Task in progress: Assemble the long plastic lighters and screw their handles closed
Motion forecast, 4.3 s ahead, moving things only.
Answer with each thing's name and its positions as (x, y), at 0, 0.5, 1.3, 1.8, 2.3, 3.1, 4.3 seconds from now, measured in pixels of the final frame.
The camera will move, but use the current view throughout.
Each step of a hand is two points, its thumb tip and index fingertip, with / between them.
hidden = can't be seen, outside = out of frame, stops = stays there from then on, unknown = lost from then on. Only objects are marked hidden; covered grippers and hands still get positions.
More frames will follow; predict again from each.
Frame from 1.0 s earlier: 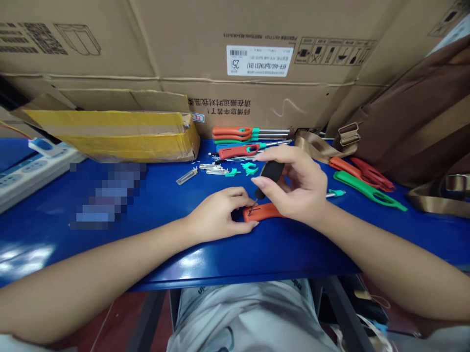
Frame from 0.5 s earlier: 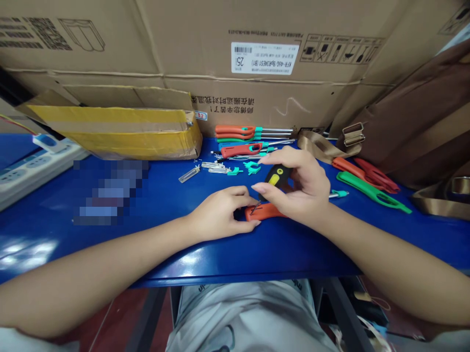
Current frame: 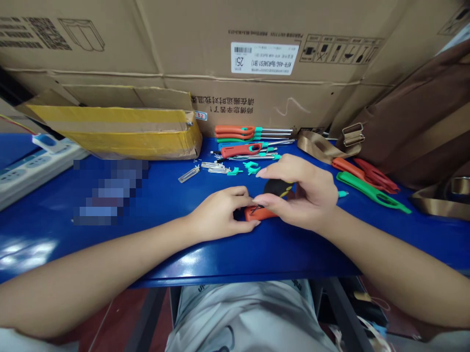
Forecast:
black and yellow screwdriver: (272, 190) (270, 189) (268, 181) (269, 189) (272, 192) (264, 184) (275, 183)
right hand: (258, 197)/(253, 176) (266, 197)/(253, 175) (261, 180)/(260, 161) (256, 199)/(252, 175) (256, 199)/(254, 184) (266, 191)/(251, 168) (256, 181)/(262, 170)

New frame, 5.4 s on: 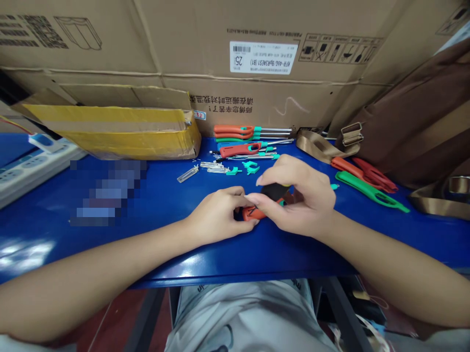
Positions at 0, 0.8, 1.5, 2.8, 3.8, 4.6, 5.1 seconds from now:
orange long lighter: (260, 213) (264, 211) (263, 210) (250, 181) (256, 186) (256, 190) (260, 174)
black and yellow screwdriver: (271, 193) (256, 198) (280, 169) (289, 167) stops
left hand: (252, 221)/(256, 213) (253, 220)/(253, 214) (218, 215)/(231, 203) (235, 188)/(230, 188) (250, 188)/(236, 201) (249, 195)/(235, 207) (250, 176)/(242, 180)
right hand: (251, 197)/(253, 186) (261, 202)/(235, 186) (281, 165)/(284, 160) (293, 186)/(294, 188) (275, 189)/(269, 187) (274, 194)/(269, 193) (278, 176)/(271, 172)

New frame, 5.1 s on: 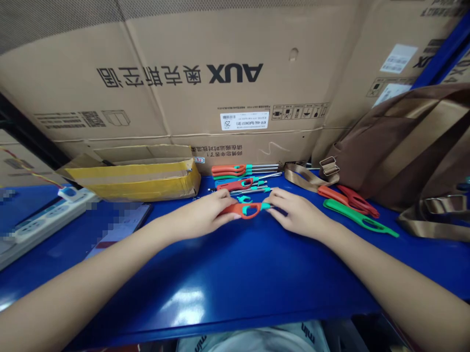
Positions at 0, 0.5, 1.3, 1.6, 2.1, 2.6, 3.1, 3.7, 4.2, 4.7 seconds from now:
orange long lighter: (253, 209) (247, 180) (244, 174) (244, 174) (245, 174) (245, 171) (245, 173) (246, 172) (246, 169) (248, 168)
left hand: (242, 214)/(237, 216) (240, 184)/(238, 180) (234, 180)/(230, 176) (232, 178)/(226, 174) (234, 178)/(233, 173) (236, 180)/(235, 174) (238, 190)/(238, 181) (236, 182)/(236, 181) (238, 180)/(235, 183) (240, 180)/(235, 181)
right hand: (269, 209)/(263, 206) (274, 196)/(269, 185) (272, 201)/(266, 191) (271, 203)/(266, 195) (271, 206)/(266, 200) (270, 207)/(266, 201) (270, 208)/(265, 203) stops

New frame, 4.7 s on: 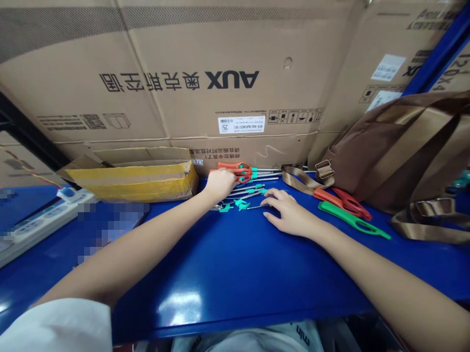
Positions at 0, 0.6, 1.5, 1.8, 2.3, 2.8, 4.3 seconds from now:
green handle shell half: (352, 218) (352, 218) (352, 218) (352, 218) (352, 218) (351, 219) (249, 242)
green handle shell half: hidden hidden hidden hidden hidden (352, 222) (250, 247)
left hand: (237, 182)/(232, 184) (235, 184)/(232, 182) (231, 185)/(229, 178) (232, 184)/(229, 183) (227, 187)/(227, 190) (232, 229)/(237, 229) (247, 254)/(248, 240)
right hand: (265, 213)/(261, 209) (266, 214)/(261, 208) (264, 213)/(258, 204) (264, 214)/(258, 205) (268, 209)/(264, 202) (331, 212)/(326, 206) (264, 253)/(262, 243)

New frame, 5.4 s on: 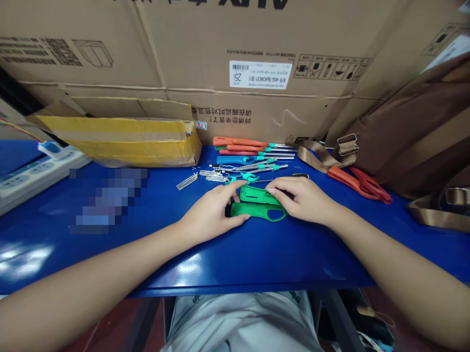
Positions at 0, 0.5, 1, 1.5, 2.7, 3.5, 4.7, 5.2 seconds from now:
green handle shell half: (263, 197) (257, 231) (256, 234) (254, 227) (251, 208) (247, 206) (244, 209) (246, 209)
green handle shell half: (260, 211) (250, 203) (251, 190) stops
metal lighter tube with wires: (262, 169) (262, 169) (259, 168) (259, 166) (278, 211) (274, 205) (270, 209) (270, 209)
left hand: (247, 216)/(248, 184) (248, 210)/(248, 190) (254, 246)/(261, 228) (255, 235)/(260, 217) (243, 217)/(241, 204) (242, 212)/(244, 195) (244, 214)/(248, 203) (244, 210)/(247, 205)
right hand: (270, 191)/(265, 195) (259, 216)/(257, 214) (268, 173)/(265, 174) (264, 167)/(262, 168) (283, 214)/(283, 210) (275, 206)/(274, 210) (266, 216)/(261, 212) (264, 215)/(262, 211)

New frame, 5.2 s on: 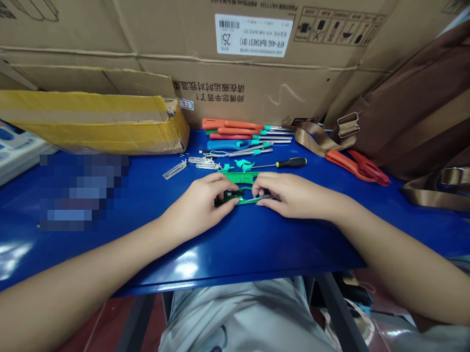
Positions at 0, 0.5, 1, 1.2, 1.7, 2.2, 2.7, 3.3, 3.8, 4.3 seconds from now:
right hand: (259, 203)/(257, 199) (259, 204)/(256, 200) (258, 205)/(255, 200) (258, 204)/(255, 200) (258, 204)/(256, 200) (259, 205)/(256, 200) (254, 206)/(255, 201) (249, 208)/(244, 210) (248, 210)/(243, 210) (253, 210)/(251, 215)

